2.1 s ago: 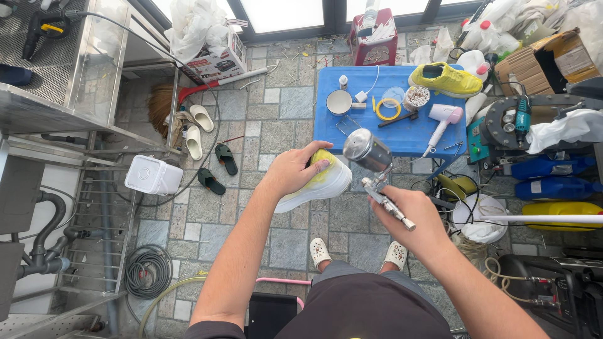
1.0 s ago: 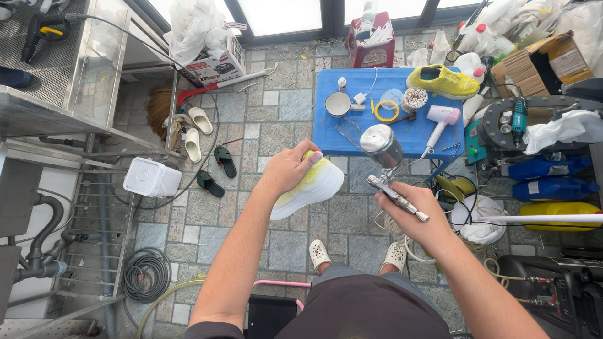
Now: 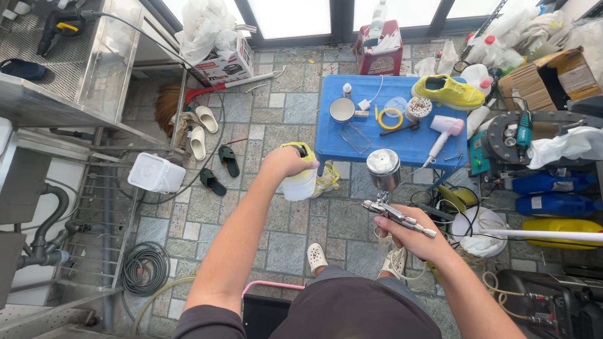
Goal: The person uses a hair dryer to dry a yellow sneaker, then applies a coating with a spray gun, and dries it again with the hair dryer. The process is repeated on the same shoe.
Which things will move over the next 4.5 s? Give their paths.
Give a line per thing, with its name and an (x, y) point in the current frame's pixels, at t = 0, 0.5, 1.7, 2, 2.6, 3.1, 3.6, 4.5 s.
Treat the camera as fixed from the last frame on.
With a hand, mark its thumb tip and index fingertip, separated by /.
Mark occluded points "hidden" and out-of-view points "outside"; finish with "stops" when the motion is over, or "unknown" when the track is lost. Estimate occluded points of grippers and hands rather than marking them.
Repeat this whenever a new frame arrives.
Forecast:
yellow sneaker with white sole: (301, 175) (292, 186) (306, 154) (309, 153) (306, 154) (304, 157) (303, 157) (306, 149)
metal spray gun: (384, 198) (355, 193) (333, 193) (350, 178) (353, 166) (344, 179) (342, 182) (377, 157)
left hand: (313, 169)/(299, 166) (291, 180)/(282, 176) (280, 172)/(282, 165) (280, 173)/(283, 166) (280, 172)/(282, 165) (279, 171)/(282, 164) (280, 171)/(280, 162) (292, 183)/(290, 175)
right hand: (376, 219)/(380, 229) (347, 212)/(353, 221) (326, 211)/(342, 225) (341, 198)/(348, 208) (349, 185)/(359, 188) (341, 199)/(349, 205) (337, 204)/(347, 218) (357, 169)/(359, 186)

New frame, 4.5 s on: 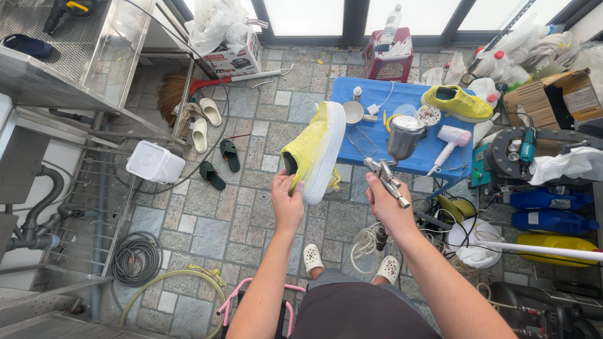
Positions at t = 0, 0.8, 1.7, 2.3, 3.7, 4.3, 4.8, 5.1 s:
yellow sneaker with white sole: (318, 151) (320, 152) (320, 147) (323, 152) (314, 177) (309, 185) (310, 191) (318, 183)
metal spray gun: (391, 165) (373, 183) (366, 196) (374, 176) (408, 171) (387, 192) (398, 180) (396, 173)
left hand: (301, 184)/(299, 176) (309, 193)/(307, 186) (307, 186)/(306, 178) (304, 188)/(304, 180) (275, 202)/(277, 193) (267, 210)/(271, 199) (264, 212)/(267, 202) (285, 205)/(287, 195)
right hand: (370, 175)/(371, 193) (356, 196)/(361, 210) (352, 210)/(355, 223) (364, 196)/(367, 201) (398, 192)/(403, 202) (380, 214)/(398, 228) (391, 201)/(404, 215) (383, 188)/(392, 199)

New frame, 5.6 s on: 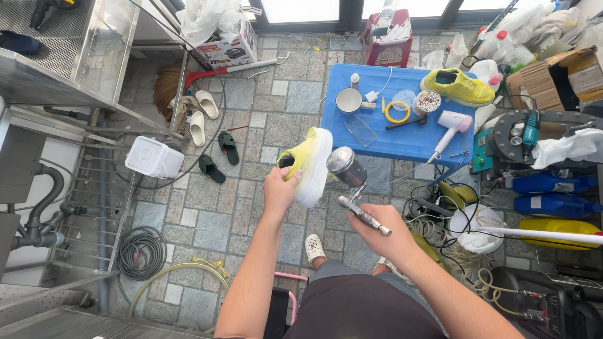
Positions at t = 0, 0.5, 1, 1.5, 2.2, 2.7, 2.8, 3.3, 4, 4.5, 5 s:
yellow sneaker with white sole: (311, 165) (314, 179) (309, 164) (304, 161) (310, 155) (305, 150) (306, 148) (309, 151) (315, 163) (316, 170) (303, 166)
metal spray gun: (354, 193) (359, 181) (357, 168) (351, 181) (363, 160) (356, 180) (358, 181) (368, 156) (365, 199) (370, 177) (383, 189)
left hand: (300, 173)/(296, 168) (312, 174)/(311, 168) (316, 189)/(311, 165) (317, 185)/(311, 161) (321, 191)/(316, 166) (320, 188)/(315, 160) (320, 188)/(313, 161) (328, 194)/(319, 170) (312, 159)/(310, 154) (309, 163)/(308, 159) (297, 167)/(296, 159)
right hand: (349, 215)/(356, 222) (358, 207)/(366, 206) (362, 190)/(370, 192) (360, 202)/(369, 206) (363, 181)/(373, 190) (356, 201)/(366, 209) (359, 204)/(369, 215) (359, 180)/(366, 186) (365, 224)/(374, 225) (365, 197)/(374, 192) (379, 218)/(385, 223)

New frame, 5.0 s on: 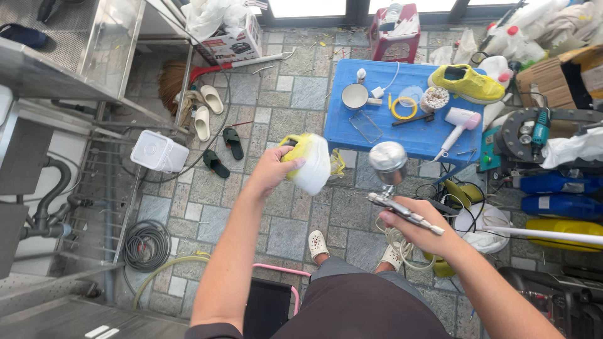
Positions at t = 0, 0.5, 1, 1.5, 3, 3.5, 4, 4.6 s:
yellow sneaker with white sole: (309, 162) (294, 151) (306, 169) (321, 174) (395, 182) (497, 202) (551, 219) (596, 271)
metal spray gun: (389, 188) (388, 183) (409, 163) (425, 134) outside outside outside outside
left hand: (303, 163)/(303, 154) (248, 178)/(258, 165) (267, 219)/(270, 210) (277, 225)/(286, 216) (347, 206)/(355, 196) (440, 212)/(455, 203) (494, 218)/(514, 211) (542, 269)/(559, 262)
right hand: (385, 217)/(390, 223) (388, 205)/(386, 217) (415, 189)/(425, 194) (427, 162)/(436, 164) (588, 322)/(588, 318) outside outside outside

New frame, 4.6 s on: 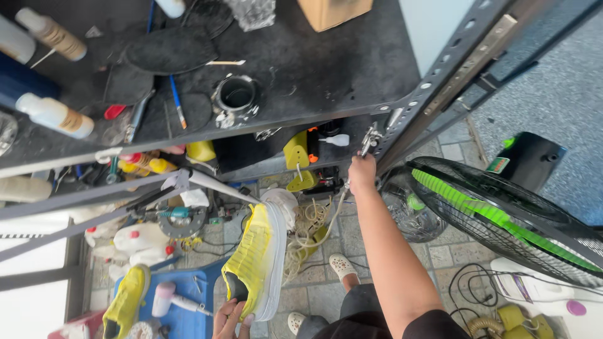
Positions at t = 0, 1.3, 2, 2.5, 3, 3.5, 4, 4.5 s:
yellow sneaker with white sole: (258, 261) (291, 218) (274, 244) outside outside outside outside outside
metal spray gun: (373, 137) (407, 103) (398, 143) hidden hidden hidden hidden hidden
pink and white hair dryer: (170, 299) (170, 299) (170, 299) (170, 299) (170, 299) (192, 254) (146, 319) outside
left hand: (251, 311)/(244, 300) (285, 263)/(280, 253) (266, 296)/(260, 284) outside outside outside outside outside
right hand: (354, 149)/(353, 146) (374, 123)/(387, 125) (361, 164)/(382, 161) (250, 269)/(253, 259) (184, 309)/(187, 288) (208, 266)/(214, 257) (179, 317)/(180, 315) outside

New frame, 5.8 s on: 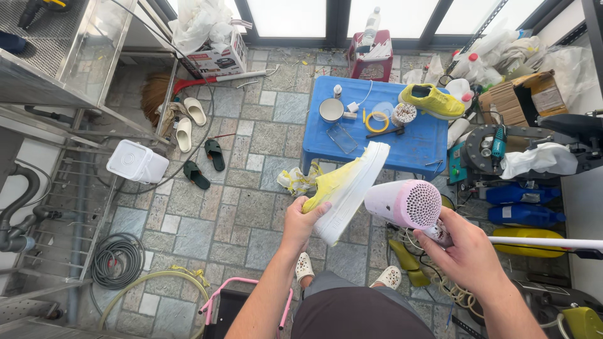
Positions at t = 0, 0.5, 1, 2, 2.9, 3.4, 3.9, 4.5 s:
yellow sneaker with white sole: (346, 191) (348, 190) (347, 189) (359, 191) (336, 208) (332, 207) (338, 213) (339, 211)
pink and white hair dryer: (407, 206) (404, 207) (410, 216) (414, 220) (401, 213) (404, 210) (401, 215) (401, 216)
left hand: (326, 205)/(319, 206) (302, 197)/(317, 201) (303, 198)/(317, 200) (304, 199)/(319, 207) (343, 199)/(329, 200) (339, 194)/(322, 194) (340, 198)/(335, 199) (341, 203)/(339, 200)
right hand: (417, 235)/(425, 208) (416, 240)/(422, 211) (424, 249)/(424, 220) (419, 253)/(423, 235) (410, 241)/(418, 219) (409, 239)/(417, 220) (409, 244)/(416, 220) (412, 243)/(420, 221)

